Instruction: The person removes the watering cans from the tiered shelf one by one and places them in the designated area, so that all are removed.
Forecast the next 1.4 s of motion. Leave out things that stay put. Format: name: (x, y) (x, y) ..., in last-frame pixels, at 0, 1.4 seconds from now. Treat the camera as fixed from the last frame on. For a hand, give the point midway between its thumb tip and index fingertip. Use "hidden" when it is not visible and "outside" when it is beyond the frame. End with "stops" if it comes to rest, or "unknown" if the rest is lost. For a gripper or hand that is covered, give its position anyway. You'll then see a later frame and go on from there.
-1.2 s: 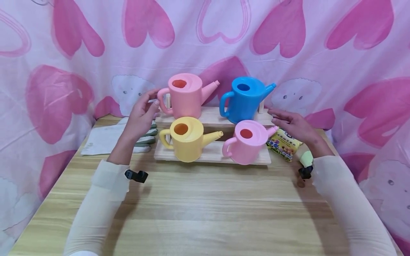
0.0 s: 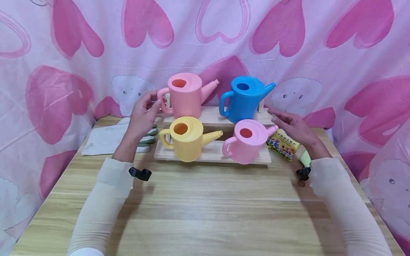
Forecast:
salmon pink watering can: (186, 95) (194, 87)

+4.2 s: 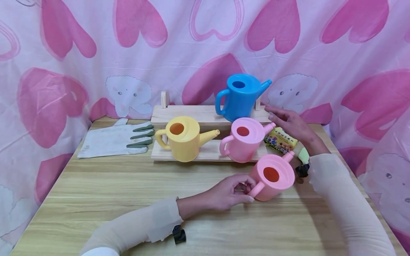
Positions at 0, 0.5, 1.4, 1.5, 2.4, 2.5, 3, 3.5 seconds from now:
left hand: (256, 197) (261, 196) (264, 196) (264, 195) (245, 147) (239, 136) (226, 99) (225, 98)

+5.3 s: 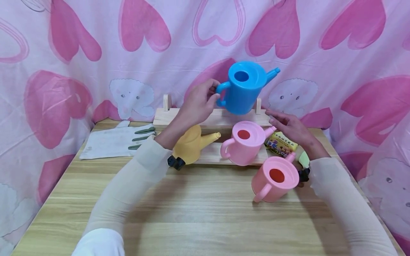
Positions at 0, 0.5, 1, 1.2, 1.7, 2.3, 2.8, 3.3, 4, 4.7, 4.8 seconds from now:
blue watering can: (245, 87) (241, 95) (226, 115) (225, 128) (226, 157) (230, 178) (232, 181) (235, 181) stops
left hand: (222, 91) (213, 100) (196, 120) (195, 133) (198, 165) (206, 188) (210, 192) (215, 193) (217, 194) (205, 184) (200, 177)

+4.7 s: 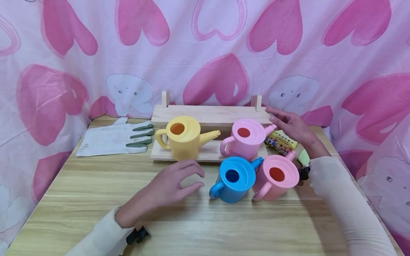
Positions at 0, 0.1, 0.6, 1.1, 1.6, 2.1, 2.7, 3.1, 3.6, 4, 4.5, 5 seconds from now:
yellow watering can: (184, 138) (184, 138) (184, 138) (184, 138) (185, 139) (184, 139) (182, 140) (183, 146) (185, 158) (189, 165) (192, 168) (194, 171)
left hand: (204, 183) (199, 176) (168, 138) (161, 131) (161, 132) (160, 134) (156, 137) (155, 145) (157, 160) (162, 168) (167, 172) (169, 175)

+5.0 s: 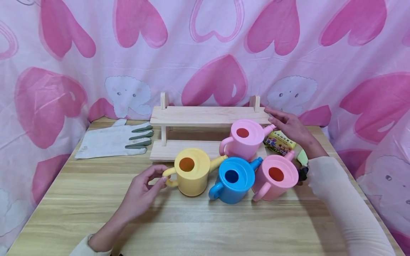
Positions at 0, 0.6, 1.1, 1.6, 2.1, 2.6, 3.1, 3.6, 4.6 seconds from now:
light pink watering can: (245, 139) (245, 139) (245, 139) (245, 139) (245, 139) (245, 139) (245, 139) (245, 140) (232, 128)
left hand: (168, 176) (169, 176) (168, 173) (175, 152) (208, 141) (225, 141) (230, 144) (228, 144) (211, 125)

